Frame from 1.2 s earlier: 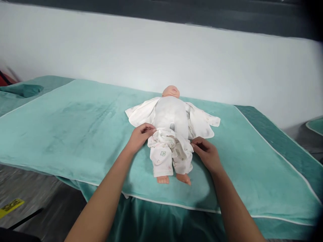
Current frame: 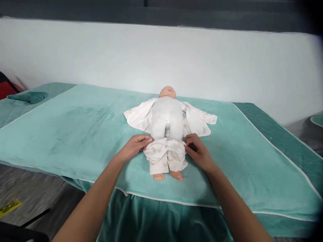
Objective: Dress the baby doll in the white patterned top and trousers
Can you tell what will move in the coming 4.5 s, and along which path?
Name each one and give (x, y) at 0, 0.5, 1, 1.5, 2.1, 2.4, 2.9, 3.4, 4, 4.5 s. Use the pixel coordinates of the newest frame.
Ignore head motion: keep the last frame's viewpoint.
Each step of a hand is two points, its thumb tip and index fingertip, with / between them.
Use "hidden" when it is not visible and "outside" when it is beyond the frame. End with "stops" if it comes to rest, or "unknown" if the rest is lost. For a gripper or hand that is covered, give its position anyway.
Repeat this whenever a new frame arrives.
white patterned baby trousers: (166, 155) (167, 156) (167, 156) (164, 143) (166, 146) (166, 146) (167, 144) (173, 140) (171, 142) (170, 139)
left hand: (152, 139)/(153, 146) (165, 148)/(168, 151) (165, 152)/(160, 152) (158, 119)/(154, 121) (154, 116)/(151, 123) (152, 126)/(150, 129) (152, 127)/(152, 126) (155, 126)/(153, 122) (152, 120)/(148, 119) (152, 108)/(151, 108)
right hand: (184, 145)/(187, 147) (183, 150)/(184, 150) (188, 145)/(190, 148) (181, 123)/(182, 127) (181, 124)/(184, 131) (183, 134)/(182, 134) (178, 129)/(181, 129) (180, 129)/(177, 127) (183, 119)/(183, 120) (183, 120)/(183, 119)

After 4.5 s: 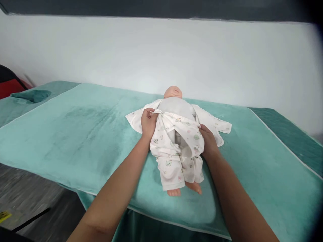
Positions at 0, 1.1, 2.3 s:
left hand: (157, 113)/(156, 112) (157, 117)/(159, 113) (157, 122)/(157, 122)
right hand: (193, 128)/(193, 127) (191, 117)/(191, 119) (187, 115)/(190, 123)

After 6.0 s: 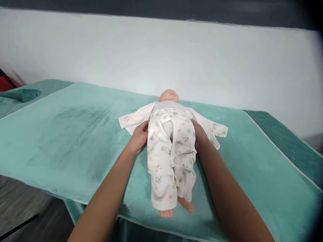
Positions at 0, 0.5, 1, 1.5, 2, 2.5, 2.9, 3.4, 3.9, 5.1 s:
left hand: (156, 131)/(158, 121) (150, 122)/(151, 119) (158, 115)/(160, 110) (161, 105)/(162, 109) (160, 102)/(158, 105) (159, 104)/(164, 103) (148, 117)/(155, 111) (150, 117)/(154, 114) (150, 117)/(154, 114) (153, 116)/(156, 115)
right hand: (182, 124)/(182, 121) (180, 123)/(181, 122) (187, 120)/(187, 117) (184, 115)/(183, 115) (180, 107)/(182, 110) (179, 107)/(179, 106) (167, 117)/(161, 114) (167, 117)/(160, 118) (169, 116)/(165, 116) (181, 111)/(179, 113)

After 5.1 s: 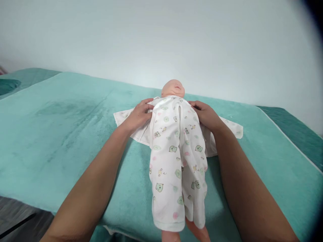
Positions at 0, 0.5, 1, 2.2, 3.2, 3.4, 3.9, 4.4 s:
white patterned baby trousers: (178, 161) (178, 159) (178, 155) (192, 201) (187, 215) stops
right hand: (189, 107)/(187, 109) (192, 107)/(192, 109) (191, 136)/(188, 122) outside (213, 173)/(203, 161) (191, 165)/(183, 160) (190, 164)/(186, 153) unknown

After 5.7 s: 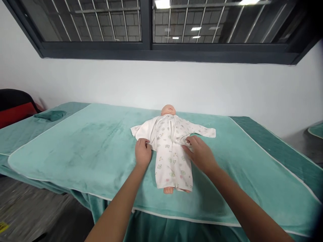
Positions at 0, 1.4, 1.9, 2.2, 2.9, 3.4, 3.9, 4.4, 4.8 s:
left hand: (146, 145)/(149, 143) (161, 126)/(164, 127) (175, 140)/(177, 139) (173, 140)/(177, 138) (164, 140)/(167, 139) (161, 140)/(165, 141) (160, 140)/(164, 142) (160, 140)/(164, 142) (161, 128)/(163, 129)
right hand: (184, 145)/(184, 145) (172, 122)/(174, 115) (172, 120)/(171, 116) (163, 122)/(166, 121) (177, 116)/(177, 116) (175, 120)/(177, 122) (176, 114)/(175, 117) stops

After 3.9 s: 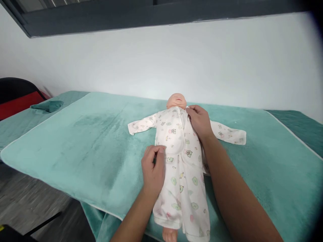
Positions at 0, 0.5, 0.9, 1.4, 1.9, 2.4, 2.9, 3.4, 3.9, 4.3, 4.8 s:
left hand: (161, 149)/(167, 151) (161, 150)/(166, 151) (163, 131)/(166, 132) (178, 107)/(179, 108) (177, 106)/(179, 105) (179, 108)/(179, 107) (174, 109)/(179, 108) (171, 110)/(180, 108) (170, 110)/(176, 110) (174, 113)/(178, 112) (176, 114)/(179, 113)
right hand: (187, 109)/(186, 112) (187, 110)/(185, 111) (190, 109)/(188, 110) (188, 100)/(187, 101) (178, 108)/(179, 109) (177, 113)/(178, 111) (181, 110)/(180, 110) (185, 113)/(178, 111) (184, 113)/(180, 113) (179, 118)/(182, 119) (184, 115)/(183, 118)

